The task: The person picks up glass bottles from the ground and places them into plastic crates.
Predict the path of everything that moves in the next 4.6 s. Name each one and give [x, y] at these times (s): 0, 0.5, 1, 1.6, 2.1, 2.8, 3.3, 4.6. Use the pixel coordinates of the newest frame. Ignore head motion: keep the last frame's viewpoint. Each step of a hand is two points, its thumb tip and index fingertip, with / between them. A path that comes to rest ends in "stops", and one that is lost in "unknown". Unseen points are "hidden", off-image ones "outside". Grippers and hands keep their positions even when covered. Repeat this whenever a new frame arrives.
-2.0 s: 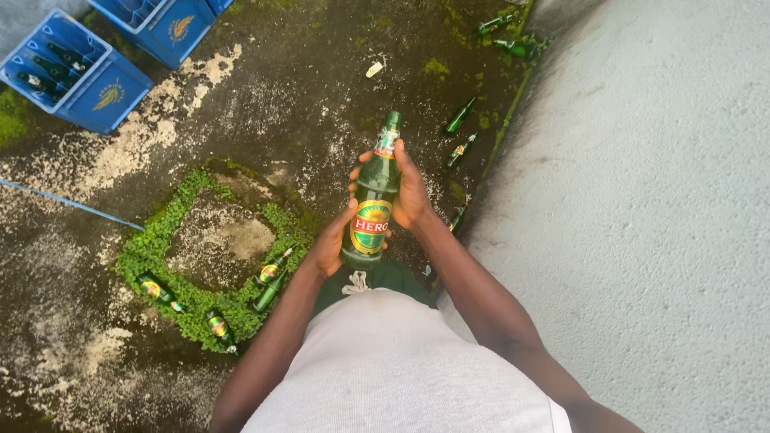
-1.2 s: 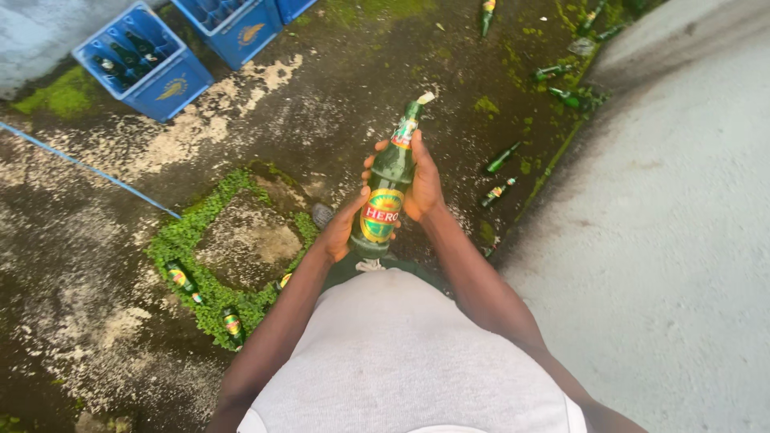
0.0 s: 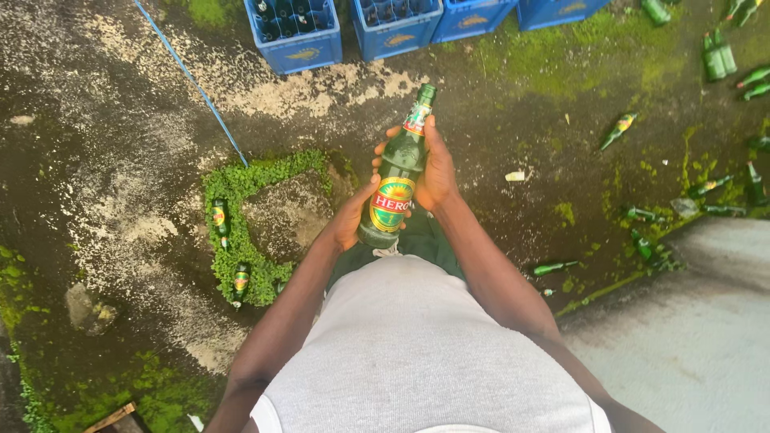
green Hero beer bottle with neck label: [398, 176] [447, 85] [446, 45] outside outside outside outside outside
left hand: [374, 176]/[405, 191] [421, 88]/[449, 108] [420, 51]/[450, 71] outside outside outside outside outside
right hand: [436, 120]/[393, 134] [487, 14]/[440, 35] outside outside outside outside outside outside

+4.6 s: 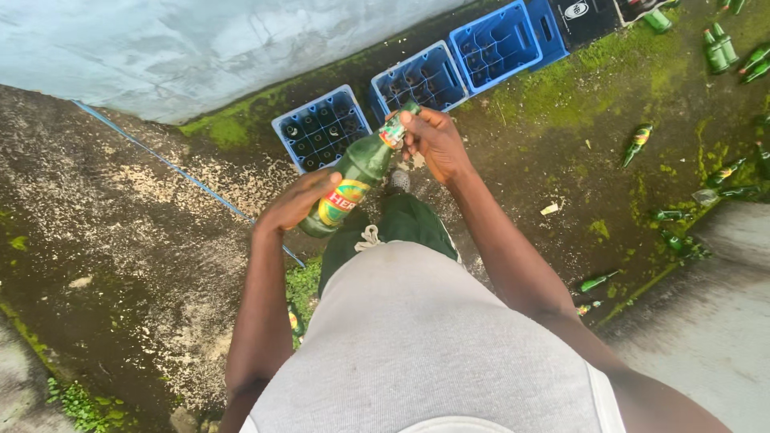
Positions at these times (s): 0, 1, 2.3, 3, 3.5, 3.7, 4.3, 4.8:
green Hero beer bottle with neck label: [359, 172] [351, 107] [349, 129] [345, 130] [343, 134] [344, 136] stops
left hand: [338, 180]/[346, 176] [291, 146]/[317, 116] [350, 140]/[357, 137] [348, 138]/[353, 137] [348, 139]/[352, 141] [347, 141]/[352, 141] [343, 143]/[348, 145] [330, 147]/[343, 149]
right hand: [409, 115]/[402, 126] [419, 121]/[403, 111] [361, 135]/[366, 129] [351, 136]/[357, 129] [351, 140]/[352, 131] [350, 141]/[347, 130] [346, 143]/[343, 133] [344, 141]/[341, 139]

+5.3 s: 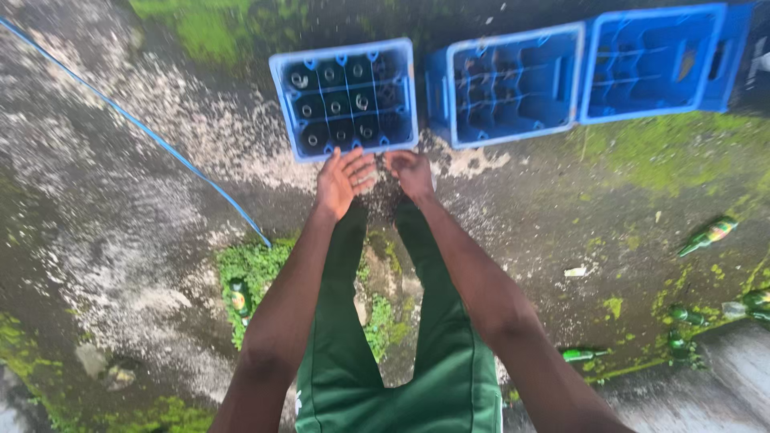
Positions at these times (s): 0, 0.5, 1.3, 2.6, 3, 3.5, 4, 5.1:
left hand: [333, 151]/[361, 151] [359, 227]/[410, 207] outside outside outside outside outside outside
right hand: [391, 161]/[384, 155] [510, 217]/[491, 204] outside outside outside outside outside outside

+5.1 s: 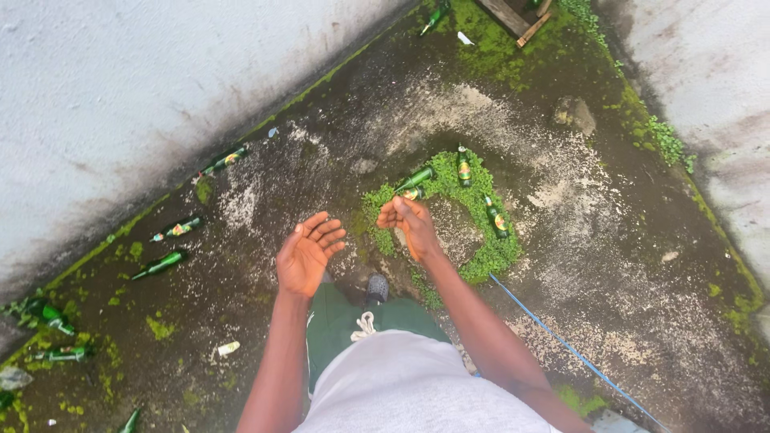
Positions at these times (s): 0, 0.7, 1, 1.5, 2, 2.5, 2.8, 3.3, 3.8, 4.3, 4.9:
left hand: [298, 226]/[325, 215] [237, 101]/[269, 99] [222, 65]/[254, 69] [271, 26]/[299, 35] outside outside outside outside outside outside outside
right hand: [398, 200]/[384, 210] [348, 106]/[336, 119] [349, 75]/[330, 88] [383, 50]/[360, 59] outside outside outside outside outside outside outside

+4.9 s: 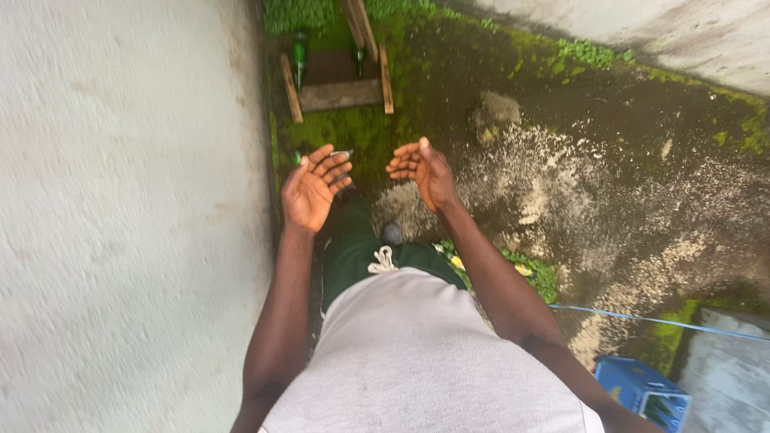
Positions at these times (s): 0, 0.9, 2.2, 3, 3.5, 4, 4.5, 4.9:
left hand: [302, 161]/[329, 149] [276, 18]/[306, 21] [349, 65]/[353, 70] [350, 64]/[353, 66] [347, 69]/[344, 65] [358, 74]/[353, 60] [362, 48]/[361, 47] [357, 41]/[370, 58]
right hand: [427, 141]/[398, 153] [403, 22]/[377, 42] [372, 55]/[371, 68] [360, 71]/[358, 71] [372, 70]/[366, 67] [374, 30]/[370, 34] [369, 23]/[357, 31] [370, 32]/[365, 41]

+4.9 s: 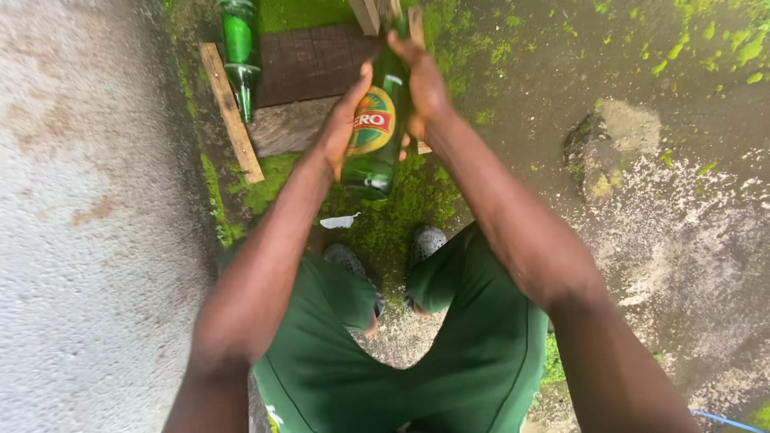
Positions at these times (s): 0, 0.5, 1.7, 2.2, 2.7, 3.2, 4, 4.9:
green Hero beer bottle with bare neck: [380, 108] [540, 198] hidden hidden hidden hidden hidden hidden
left hand: [364, 72]/[399, 101] [384, 156]/[415, 174] unknown
right hand: [400, 34]/[383, 50] [426, 121]/[404, 134] unknown

